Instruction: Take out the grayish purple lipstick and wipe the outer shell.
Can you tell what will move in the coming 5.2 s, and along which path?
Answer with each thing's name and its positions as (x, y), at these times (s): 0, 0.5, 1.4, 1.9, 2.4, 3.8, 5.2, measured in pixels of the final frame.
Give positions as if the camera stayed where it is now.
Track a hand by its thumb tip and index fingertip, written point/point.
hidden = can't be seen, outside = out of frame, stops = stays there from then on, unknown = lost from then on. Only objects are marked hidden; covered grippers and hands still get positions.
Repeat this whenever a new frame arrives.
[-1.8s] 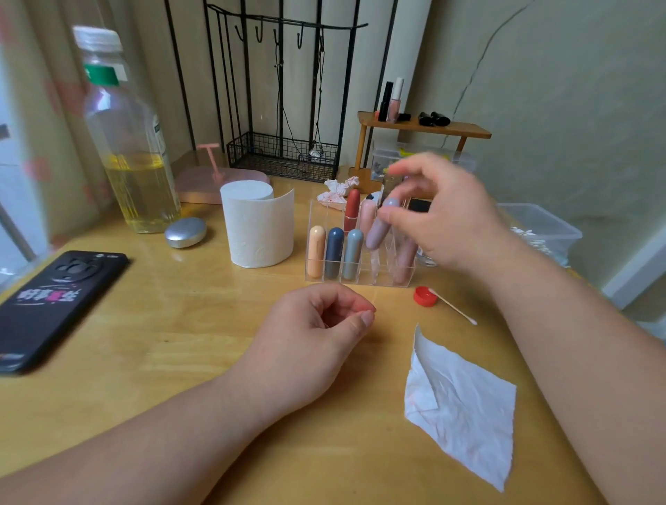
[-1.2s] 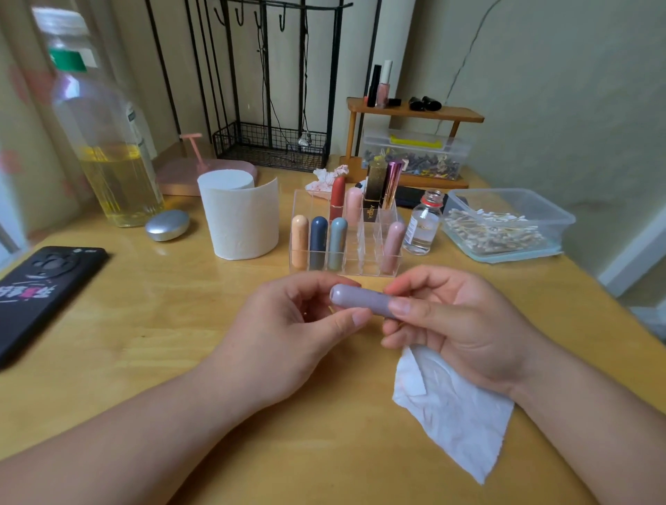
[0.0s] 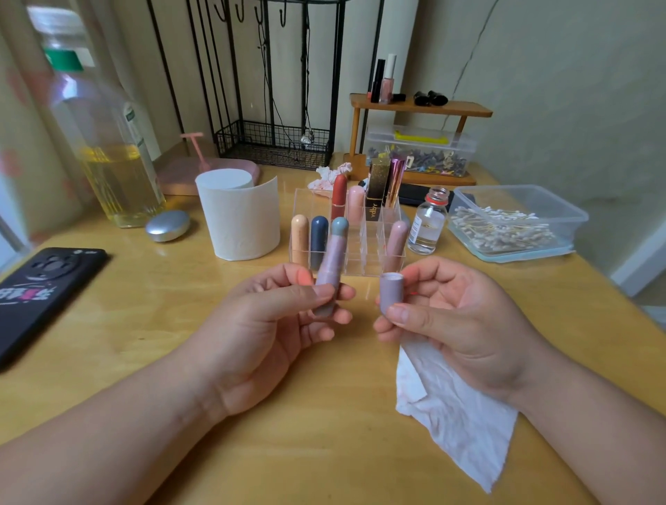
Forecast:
grayish purple lipstick body: (329, 277) (329, 302) (318, 300) stops
grayish purple lipstick cap: (391, 293) (385, 309) (385, 321) (392, 338) (343, 331) (301, 318) (354, 345)
stained white wipe: (457, 414) (457, 414) (457, 414) (457, 414) (440, 408) (413, 328) (461, 318)
left hand: (332, 298)/(316, 284) (341, 322)/(328, 307) (344, 331)/(286, 262) (416, 369)/(407, 331) (356, 357)/(365, 361) (381, 324)/(324, 337) (384, 369)/(359, 366)
right hand: (384, 320)/(393, 285) (373, 325)/(381, 298) (377, 337)/(381, 318) (382, 367)/(396, 351) (384, 418)/(435, 377) (414, 302)/(369, 295) (427, 284)/(432, 275)

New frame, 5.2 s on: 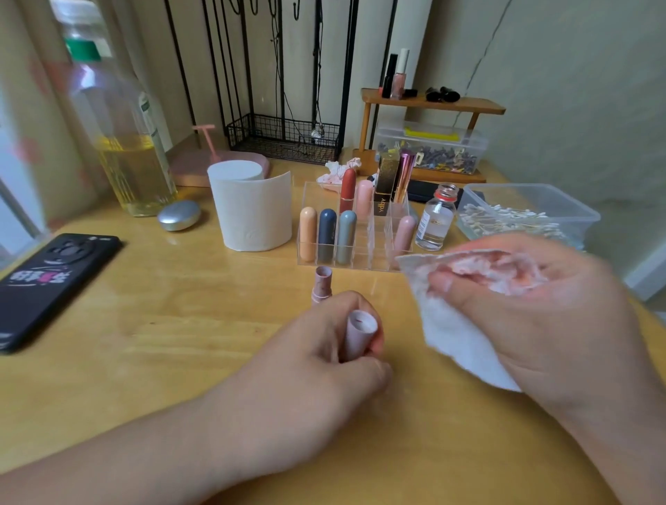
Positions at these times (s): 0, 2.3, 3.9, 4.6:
grayish purple lipstick cap: (359, 333) (394, 343) (383, 322) hidden
stained white wipe: (466, 310) (449, 372) hidden hidden
left hand: (388, 358)/(364, 354) (402, 308)/(366, 385) (379, 277)/(381, 376) unknown
right hand: (433, 276)/(438, 266) (384, 358)/(422, 293) unknown

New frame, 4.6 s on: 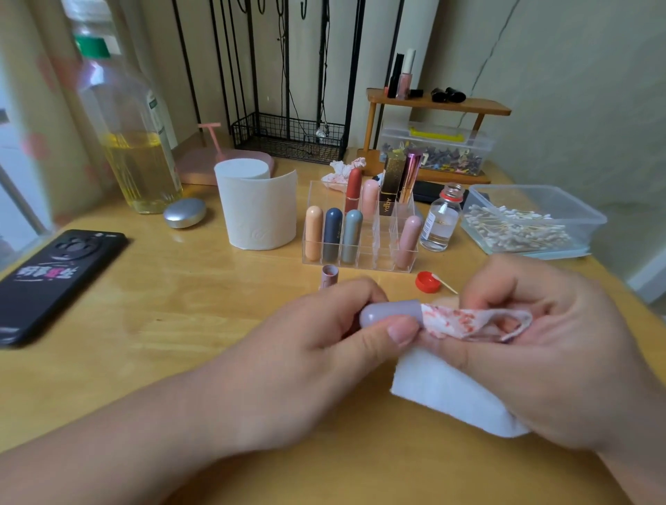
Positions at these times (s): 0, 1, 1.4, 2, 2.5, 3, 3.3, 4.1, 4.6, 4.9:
grayish purple lipstick cap: hidden (388, 359) (405, 346) (411, 336) (408, 333) (418, 360) (412, 357) (404, 352) (399, 333) (400, 328)
stained white wipe: hidden (463, 376) (499, 373) (493, 322) (463, 317) (452, 382) (444, 421) (427, 413) (436, 385) (430, 382)
cotton swab: (444, 284) (444, 284) (444, 284) (444, 284) (444, 284) (444, 284) (458, 293) (452, 279) (457, 269) (461, 268)

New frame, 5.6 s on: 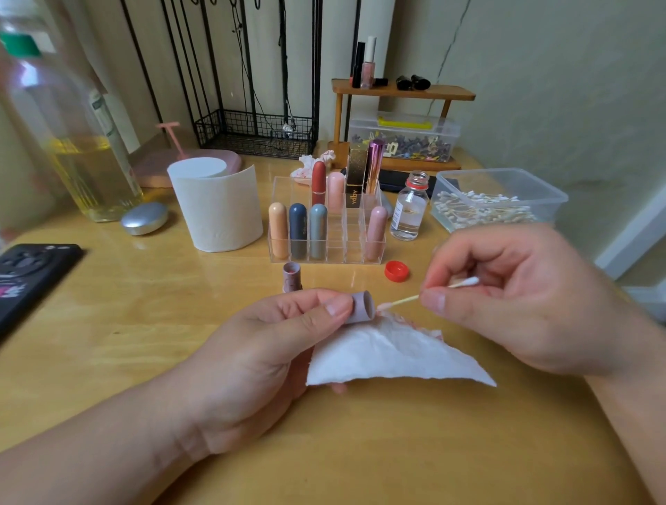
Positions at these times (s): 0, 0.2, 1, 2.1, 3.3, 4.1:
grayish purple lipstick cap: (355, 308) (359, 315) (347, 310) (351, 319) (347, 315) (362, 335)
stained white wipe: (390, 354) (389, 361) (380, 343) (388, 354) (385, 351) (392, 388)
cotton swab: (428, 295) (417, 292) (396, 322) (389, 310) (389, 309) (433, 263)
left hand: (350, 303)/(382, 320) (354, 312)/(378, 324) (353, 316)/(374, 307) (357, 327)/(375, 318) (352, 321)/(374, 313) (354, 326)/(369, 345)
right hand: (430, 303)/(435, 303) (413, 298)/(417, 299) (405, 324)/(414, 340) (397, 307)/(410, 334) (396, 297)/(399, 329) (436, 263)/(436, 274)

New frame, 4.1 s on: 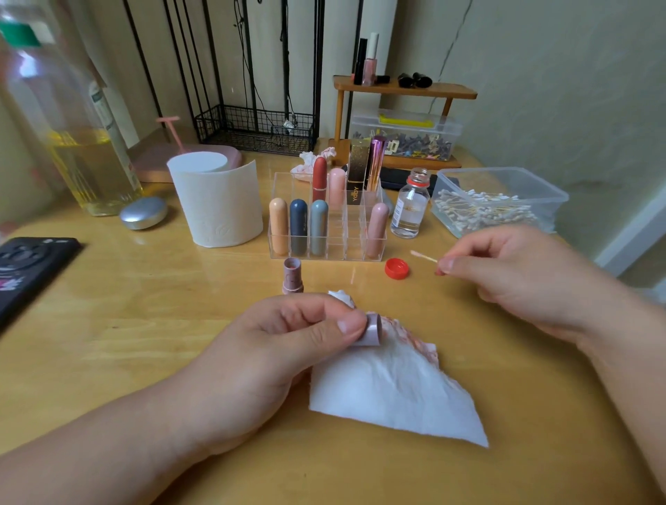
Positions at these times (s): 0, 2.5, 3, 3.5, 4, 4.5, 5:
grayish purple lipstick cap: (363, 330) (345, 306) (340, 302) (336, 305) (346, 318) (347, 312) (335, 310)
stained white wipe: (393, 383) (402, 315) (398, 321) (394, 326) (404, 338) (406, 338) (414, 338)
cotton swab: (434, 260) hidden hidden hidden (394, 268) stops
left hand: (355, 321)/(370, 341) (331, 275)/(367, 316) (330, 266)/(371, 310) (334, 271)/(382, 327) (342, 288)/(366, 343) (351, 276)/(342, 348) (367, 270)/(330, 334)
right hand: (437, 260)/(436, 271) (383, 280)/(376, 278) unknown

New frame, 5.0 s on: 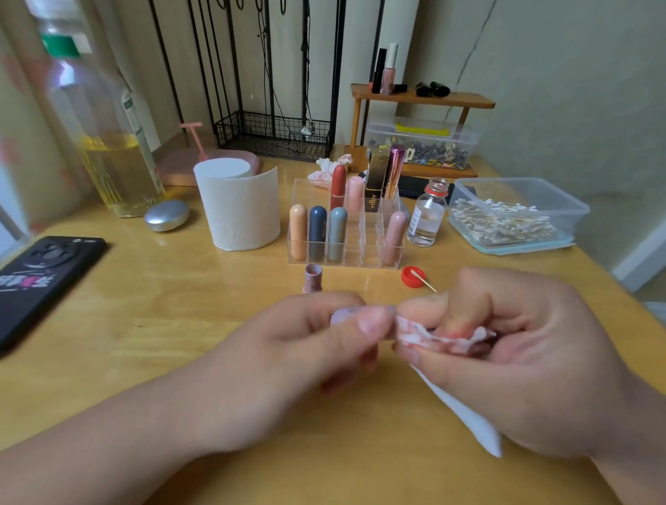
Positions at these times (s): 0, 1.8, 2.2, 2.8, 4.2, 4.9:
grayish purple lipstick body: (312, 280) (312, 280) (312, 280) hidden (316, 294) (366, 296)
grayish purple lipstick cap: (362, 319) (398, 313) (385, 350) (355, 316) hidden (264, 283)
stained white wipe: (440, 349) (458, 318) (474, 350) (431, 411) (435, 347) (385, 274)
left hand: (396, 281)/(355, 342) (392, 312)/(420, 315) (391, 372)/(416, 336) (386, 345)/(378, 314) (333, 307)/(328, 277) (405, 338)/(400, 318)
right hand: (403, 337)/(463, 340) (423, 293)/(428, 266) (467, 296)/(495, 275) (401, 377)/(406, 347) (407, 300)/(415, 293) (402, 303)/(394, 304)

